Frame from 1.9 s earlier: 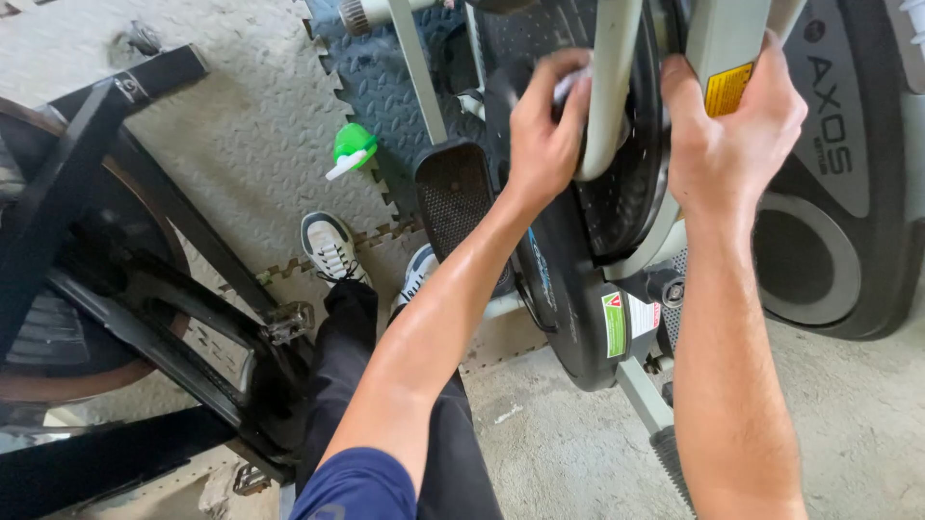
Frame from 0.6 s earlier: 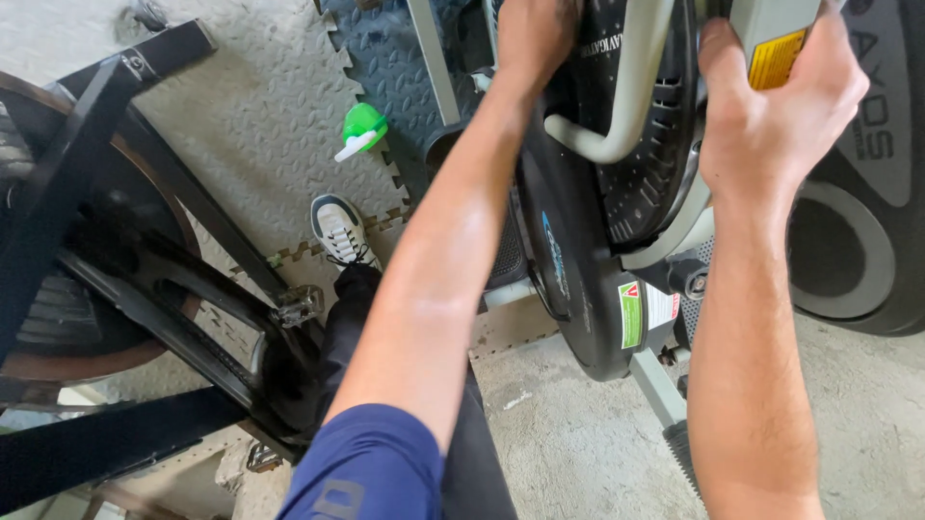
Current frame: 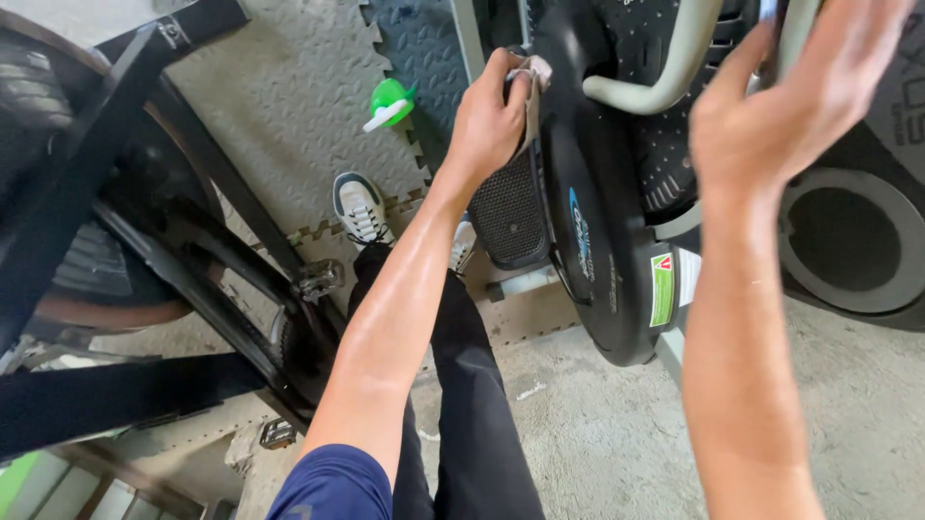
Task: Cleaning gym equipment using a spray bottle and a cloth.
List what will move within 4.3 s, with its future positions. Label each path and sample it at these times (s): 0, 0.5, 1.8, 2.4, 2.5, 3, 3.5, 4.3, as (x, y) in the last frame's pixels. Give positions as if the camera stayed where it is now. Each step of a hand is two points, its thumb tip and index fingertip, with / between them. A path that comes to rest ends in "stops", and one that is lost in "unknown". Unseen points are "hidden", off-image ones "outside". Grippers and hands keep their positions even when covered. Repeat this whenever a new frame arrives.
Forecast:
green spray bottle with white nozzle: (389, 103) (389, 103) (398, 130) (406, 200) (407, 204) (436, 202) (450, 215) (449, 243)
stained white cleaning cloth: (529, 81) (483, 112) (459, 150) (445, 101) (451, 96) (517, 129) (526, 150) (513, 163)
left hand: (527, 70)/(523, 67) (465, 116)/(466, 71) (393, 147)/(385, 136) (404, 164)/(406, 160) (408, 170)/(410, 165) (446, 174)/(445, 159) (468, 214)/(468, 190) (467, 236)/(463, 218)
right hand: (779, 26)/outside (482, 165)/(484, 110) (466, 159)/(469, 140) (448, 98)/(456, 94) (454, 95)/(462, 81) (511, 154)/(519, 122) (529, 178)/(522, 151) (529, 160)/(529, 160)

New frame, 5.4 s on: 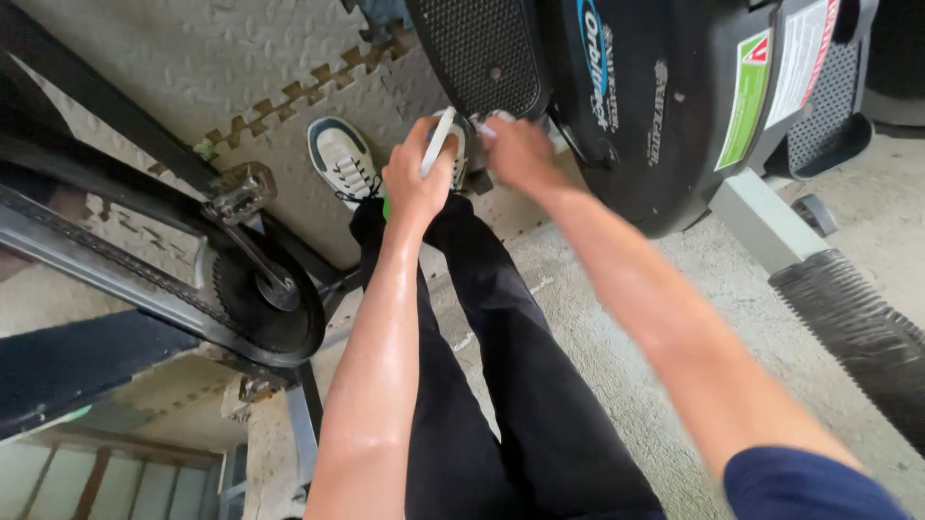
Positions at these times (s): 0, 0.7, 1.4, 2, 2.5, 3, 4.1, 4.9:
green spray bottle with white nozzle: (431, 152) (455, 124) (452, 103) (462, 117) (494, 117) (513, 106) (460, 112) (451, 121)
stained white cleaning cloth: (494, 127) (574, 78) outside outside (667, 12) hidden hidden hidden
left hand: (451, 135)/(442, 115) (475, 107)/(466, 77) (480, 83)/(472, 54) (493, 100)/(485, 71) (534, 99)/(529, 65) (552, 89)/(546, 53) (493, 94)/(484, 60) (485, 96)/(477, 65)
right hand: (494, 138)/(494, 135) (565, 138)/(544, 103) (560, 31)/outside (588, 3)/outside (635, 103)/(612, 53) outside outside outside

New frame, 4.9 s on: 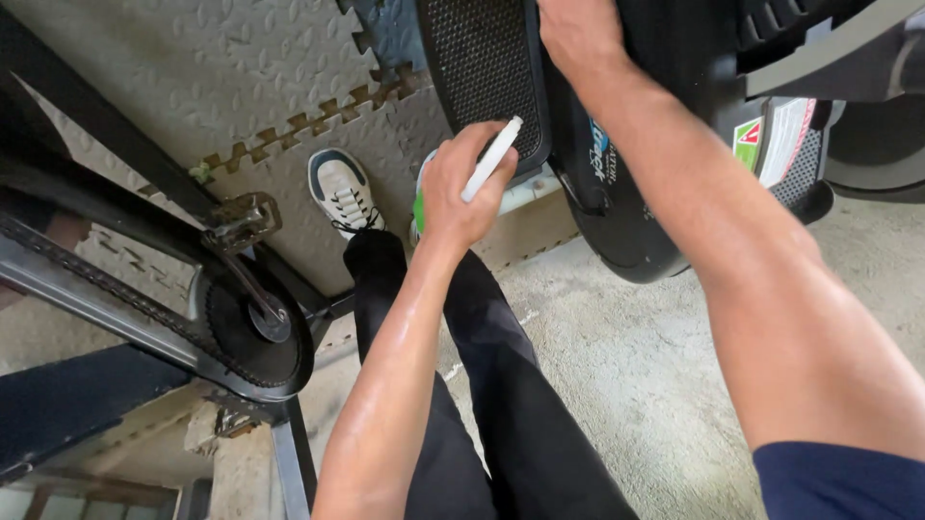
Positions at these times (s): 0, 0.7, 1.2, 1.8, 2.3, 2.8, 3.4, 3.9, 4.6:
green spray bottle with white nozzle: (477, 173) (467, 200) (485, 248) (521, 282) (633, 298) (630, 311) (709, 424) outside hidden
stained white cleaning cloth: hidden (607, 148) (608, 184) (622, 129) (708, 208) (684, 235) (748, 193) outside outside
left hand: (511, 155)/(504, 125) (505, 180)/(496, 154) (532, 234)/(530, 211) (565, 270)/(558, 240) (676, 291)/(671, 259) (666, 304)/(661, 272) (765, 397)/(750, 344) outside unknown
right hand: (561, 20)/(559, 10) (608, 205)/(609, 180) (625, 238)/(610, 194) (624, 192)/(635, 139) (690, 245)/(717, 215) (678, 257)/(700, 230) (719, 243)/(793, 185) outside outside

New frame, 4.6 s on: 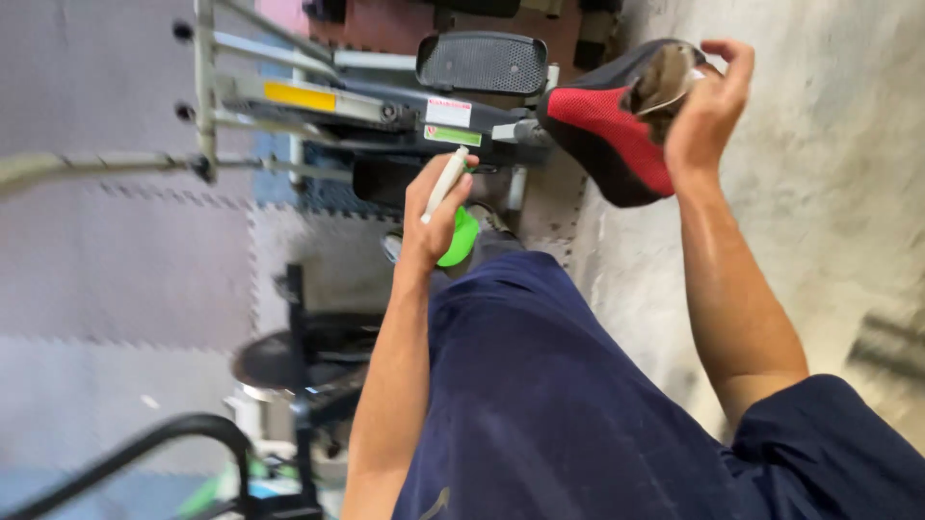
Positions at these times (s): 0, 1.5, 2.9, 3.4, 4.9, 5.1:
green spray bottle with white nozzle: (454, 220) (612, 200) (590, 170) (476, 160) (397, 142) (454, 129)
stained white cleaning cloth: (666, 81) (619, 223) (641, 122) (526, 109) (468, 132) (561, 109)
red and black seat cover: (614, 127) (612, 118) (594, 77) (500, 40) (439, 115) (439, 115)
left hand: (468, 178)/(473, 161) (659, 192)/(670, 170) (632, 138)/(644, 56) (504, 116)/(497, 40) (421, 101)/(428, 95) (488, 89)/(493, 83)
right hand: (706, 76)/(707, 47) (647, 198)/(627, 193) (670, 80)/(652, 54) (529, 67)/(510, 39) (488, 93)/(470, 102) (591, 87)/(579, 87)

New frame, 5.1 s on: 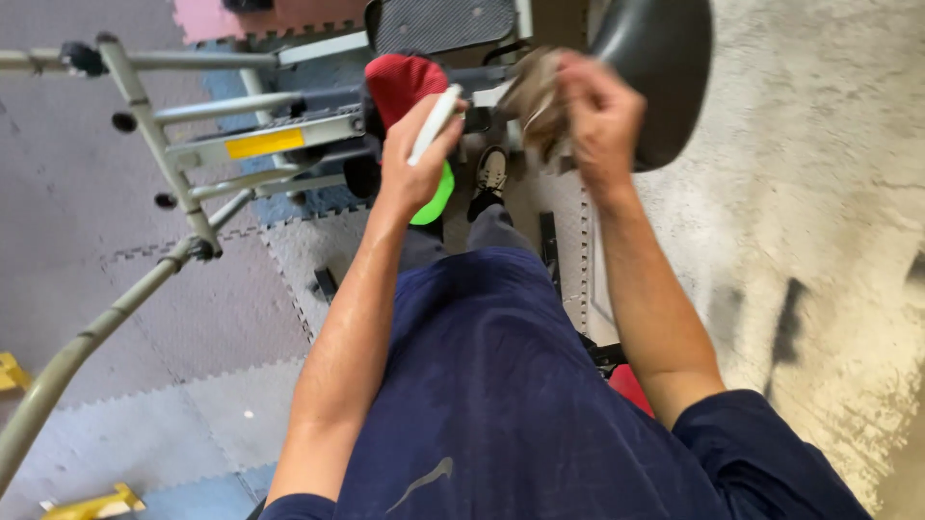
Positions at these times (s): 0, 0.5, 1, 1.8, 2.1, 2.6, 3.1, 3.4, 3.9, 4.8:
green spray bottle with white nozzle: (432, 173) (583, 154) (620, 153) (572, 163) (570, 162) (567, 165) (574, 171) (578, 169) (573, 165) (522, 209)
stained white cleaning cloth: (541, 104) (693, 72) (706, 85) (649, 111) outside (656, 120) (654, 1) (674, 136) outside (602, 25)
left hand: (454, 120)/(457, 106) (647, 114)/(640, 109) (671, 107)/(674, 69) (603, 95)/(597, 69) (602, 101)/(597, 75) (602, 104)/(597, 87) (603, 97)/(594, 62) (606, 100)/(599, 67) (601, 99)/(591, 69) (542, 147)/(532, 122)
right hand: (569, 74)/(554, 68) (684, 103)/(695, 72) (688, 114)/(712, 79) (633, 148)/(628, 112) (653, 25)/outside (640, 148)/(633, 119) outside (666, 143)/(705, 107) outside (544, 49)/(571, 62)

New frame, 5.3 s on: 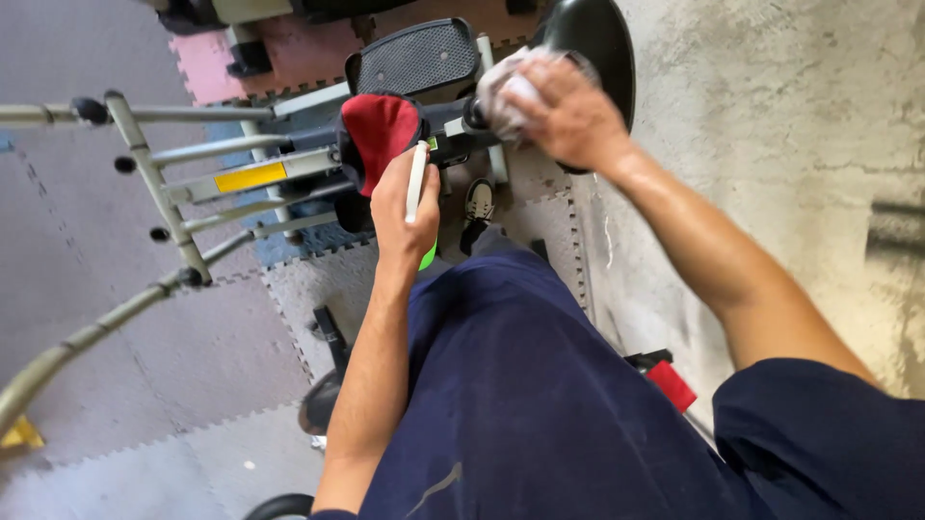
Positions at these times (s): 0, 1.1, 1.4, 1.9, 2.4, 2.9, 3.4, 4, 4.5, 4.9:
green spray bottle with white nozzle: (421, 217) (464, 208) (502, 204) (507, 185) (505, 192) (462, 196) (390, 204) (348, 218) (361, 208) (342, 215)
stained white cleaning cloth: (513, 90) (613, 66) (580, 27) (612, 151) (597, 34) (554, 110) (556, 106) (389, 141) (426, 181) (463, 184)
red and black seat cover: (380, 137) (380, 137) (380, 137) (380, 137) (380, 137) (380, 137) (380, 137) (372, 128) (389, 136) (411, 151)
left hand: (431, 166)/(422, 145) (482, 169)/(479, 145) (521, 165)/(518, 141) (513, 134)/(508, 112) (511, 135)/(503, 115) (474, 143)/(469, 124) (407, 146)/(403, 130) (367, 164)/(359, 147) (380, 155)/(371, 147) (389, 181)/(398, 175)
right hand: (520, 118)/(504, 92) (626, 52)/(619, 43) outside (609, 147)/(624, 126) (602, 29)/(607, 21) (532, 129)/(530, 93) (530, 132)/(528, 98) (402, 162)/(384, 134) (434, 198)/(428, 177) (482, 186)/(475, 176)

